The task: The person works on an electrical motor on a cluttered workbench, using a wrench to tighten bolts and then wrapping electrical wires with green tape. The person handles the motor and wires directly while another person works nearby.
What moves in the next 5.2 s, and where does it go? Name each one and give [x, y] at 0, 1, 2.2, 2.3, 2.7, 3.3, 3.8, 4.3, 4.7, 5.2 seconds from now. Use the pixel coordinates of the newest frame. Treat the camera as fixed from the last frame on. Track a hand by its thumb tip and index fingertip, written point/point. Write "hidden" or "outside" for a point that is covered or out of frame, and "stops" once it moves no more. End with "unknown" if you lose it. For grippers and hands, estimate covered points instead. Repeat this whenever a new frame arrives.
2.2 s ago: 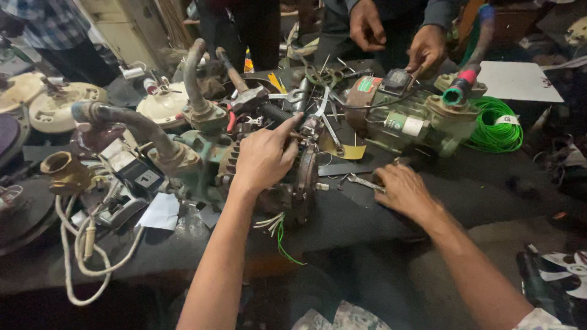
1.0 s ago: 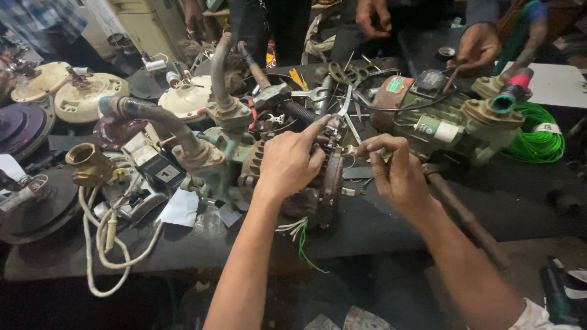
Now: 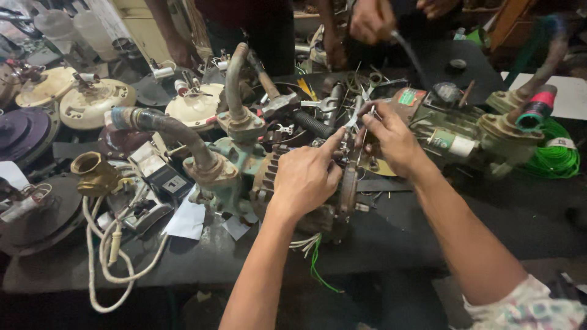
small silver open-ended wrench: [364, 131] [360, 182] [370, 238] [360, 268] [347, 255] [358, 189] [346, 252] [335, 247] [376, 209] [341, 248]
rusty finned pump motor with bent pipes: [269, 179] [261, 183] [253, 194] [252, 191] [254, 190] [249, 190] [249, 190] [246, 193] [244, 197] [250, 187]
left hand: [335, 165]/[341, 125] [328, 165]/[334, 125] [333, 186]/[327, 145] [330, 184]/[323, 145] [322, 181]/[316, 145] [319, 184]/[309, 143] [319, 184]/[309, 144] [318, 186]/[307, 144] [324, 194]/[307, 146] [332, 237]/[321, 158]
right hand: [364, 116]/[359, 116] [361, 189]/[356, 188] [378, 253]/[381, 261] [357, 288]/[363, 293] [340, 273]/[343, 279] [359, 175]/[358, 159] [345, 276]/[352, 284] [333, 283]/[327, 276] [398, 197]/[399, 186] [333, 279]/[335, 281]

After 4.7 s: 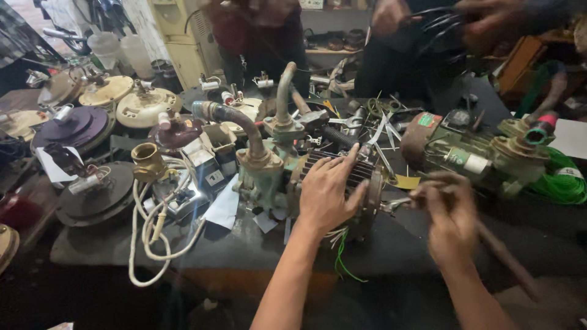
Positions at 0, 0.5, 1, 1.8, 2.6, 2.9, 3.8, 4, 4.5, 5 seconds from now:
small silver open-ended wrench: [410, 199] [379, 231] [379, 224] [403, 208] [392, 232] [387, 227] [386, 231] [383, 230] [398, 190] [382, 236]
rusty finned pump motor with bent pipes: [298, 181] [302, 174] [306, 174] [302, 184] [309, 179] [311, 178] [306, 178] stops
left hand: [366, 182]/[355, 140] [370, 224]/[366, 151] [372, 226]/[367, 151] [380, 227]/[361, 156] [386, 223]/[372, 148] [381, 221]/[370, 148] [380, 222]/[366, 148] [380, 221]/[366, 149] [390, 226]/[366, 150] [381, 222]/[366, 150]
right hand: [431, 188]/[431, 179] [371, 260]/[375, 258] [373, 255]/[367, 247] [397, 195]/[395, 182] [387, 254]/[398, 255] [382, 252]/[388, 249] [380, 254]/[390, 257] [373, 255]/[379, 253] [399, 193]/[405, 180] [377, 260]/[384, 259]

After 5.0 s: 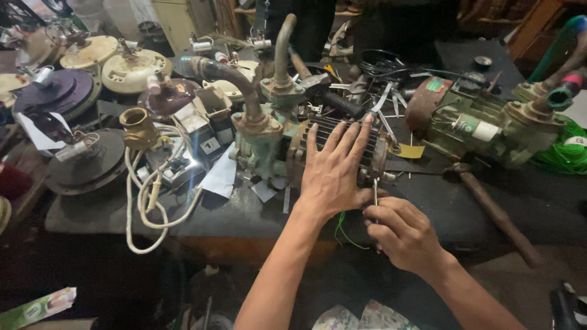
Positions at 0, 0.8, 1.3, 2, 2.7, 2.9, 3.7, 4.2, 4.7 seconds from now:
small silver open-ended wrench: [376, 206] [374, 193] [365, 190] [389, 178] [384, 207] [380, 203] [376, 199] [374, 203] [374, 196]
left hand: [375, 192]/[364, 115] [367, 193]/[363, 117] [366, 186]/[358, 113] [378, 183]/[358, 113] [377, 206]/[360, 118] [375, 202]/[358, 117] [373, 194]/[360, 114] [368, 190]/[365, 116] [369, 190]/[364, 114]
right hand: [369, 229]/[376, 228] [368, 218]/[361, 211] [357, 217]/[348, 202] [379, 177]/[383, 164] [381, 231]/[387, 236] [375, 228]/[378, 230] [367, 225]/[367, 223] [359, 244]/[351, 230] [359, 236]/[355, 220]

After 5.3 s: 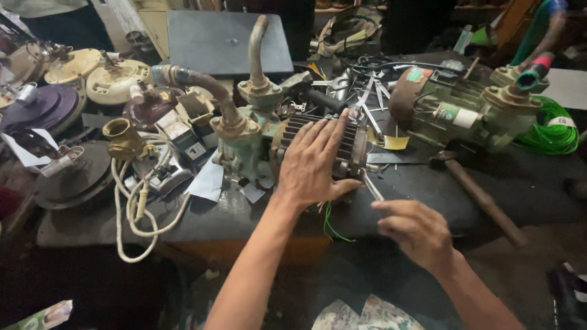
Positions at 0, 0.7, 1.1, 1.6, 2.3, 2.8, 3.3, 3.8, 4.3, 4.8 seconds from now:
small silver open-ended wrench: [376, 193] [404, 201] [417, 184] [385, 169] [389, 197] [371, 255] [348, 244] [345, 243] [343, 250] [334, 257]
rusty finned pump motor with bent pipes: [282, 147] [285, 142] [304, 146] [296, 145] [306, 150] [307, 154] [305, 150] [303, 150] [312, 155] [307, 154]
left hand: [359, 184]/[342, 108] [363, 179]/[350, 112] [254, 110]/[202, 98] [241, 103]/[234, 114] [252, 104]/[258, 100] [256, 94]/[244, 88] [251, 92]/[237, 92] [251, 90]/[249, 85] [259, 93]/[253, 81] [259, 94]/[246, 82]
right hand: [376, 224]/[384, 221] [414, 220]/[410, 210] [411, 211]/[407, 195] [383, 170]/[382, 159] [386, 200]/[388, 189] [384, 262]/[371, 255] [355, 245]/[346, 242] [353, 246]/[345, 241] [349, 247]/[337, 242] [340, 243]/[336, 243]

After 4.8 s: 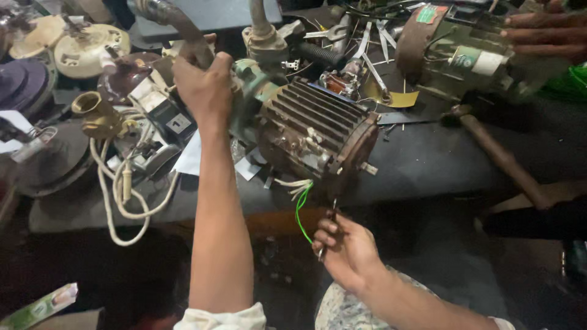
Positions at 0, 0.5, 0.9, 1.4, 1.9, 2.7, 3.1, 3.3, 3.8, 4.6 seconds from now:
small silver open-ended wrench: [328, 229] [343, 219] [328, 218] [328, 218] [328, 211] [341, 210] [339, 209] [339, 210] [340, 208] [342, 204]
rusty finned pump motor with bent pipes: [288, 119] [291, 119] [289, 115] [289, 115] [285, 99] [292, 114] [293, 114] [291, 115] [283, 116] [290, 110]
left hand: [220, 51]/[202, 35] [220, 51]/[207, 34] [218, 49]/[208, 35] [217, 47]/[203, 29] [211, 35]/[197, 20] [220, 49]/[209, 33] [222, 49]/[210, 31] [221, 50]/[209, 32] [215, 43]/[197, 29] [221, 44]/[206, 29]
right hand: [335, 213]/[330, 214] [348, 215]/[334, 209] [340, 211]/[331, 206] [336, 207]/[332, 205] [336, 204]/[332, 208] [342, 202]/[335, 204] [341, 207]/[335, 203] [342, 209]/[337, 208] [324, 208]/[314, 214] [351, 208]/[344, 204]

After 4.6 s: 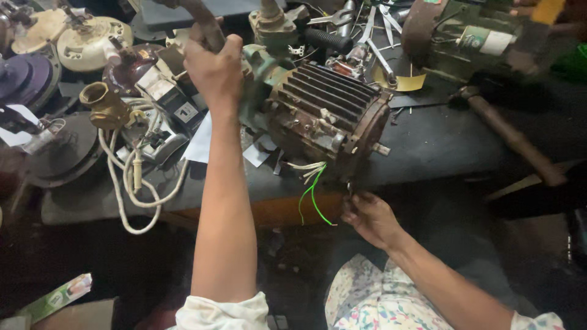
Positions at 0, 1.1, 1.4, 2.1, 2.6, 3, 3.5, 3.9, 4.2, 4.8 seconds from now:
small silver open-ended wrench: [349, 194] [344, 195] [340, 190] [351, 205] [401, 130] stops
rusty finned pump motor with bent pipes: [299, 101] [300, 102] [293, 99] [287, 105] [290, 102] [291, 104] [289, 106] [285, 103] [288, 108] [276, 111]
left hand: [231, 36]/[217, 22] [228, 37]/[214, 26] [224, 35]/[209, 29] [220, 37]/[206, 20] [221, 36]/[209, 17] [219, 36]/[206, 17] [221, 39]/[210, 19] [217, 42]/[206, 22] [214, 45]/[200, 26] [204, 46]/[200, 29]
right hand: [358, 198]/[351, 194] [345, 202]/[343, 202] [341, 202]/[332, 211] [358, 214]/[351, 209] [372, 160]/[390, 145] [374, 149]/[384, 151] [386, 168]/[390, 158] [450, 163]/[449, 151] [456, 158]/[455, 146] [503, 144]/[503, 107]

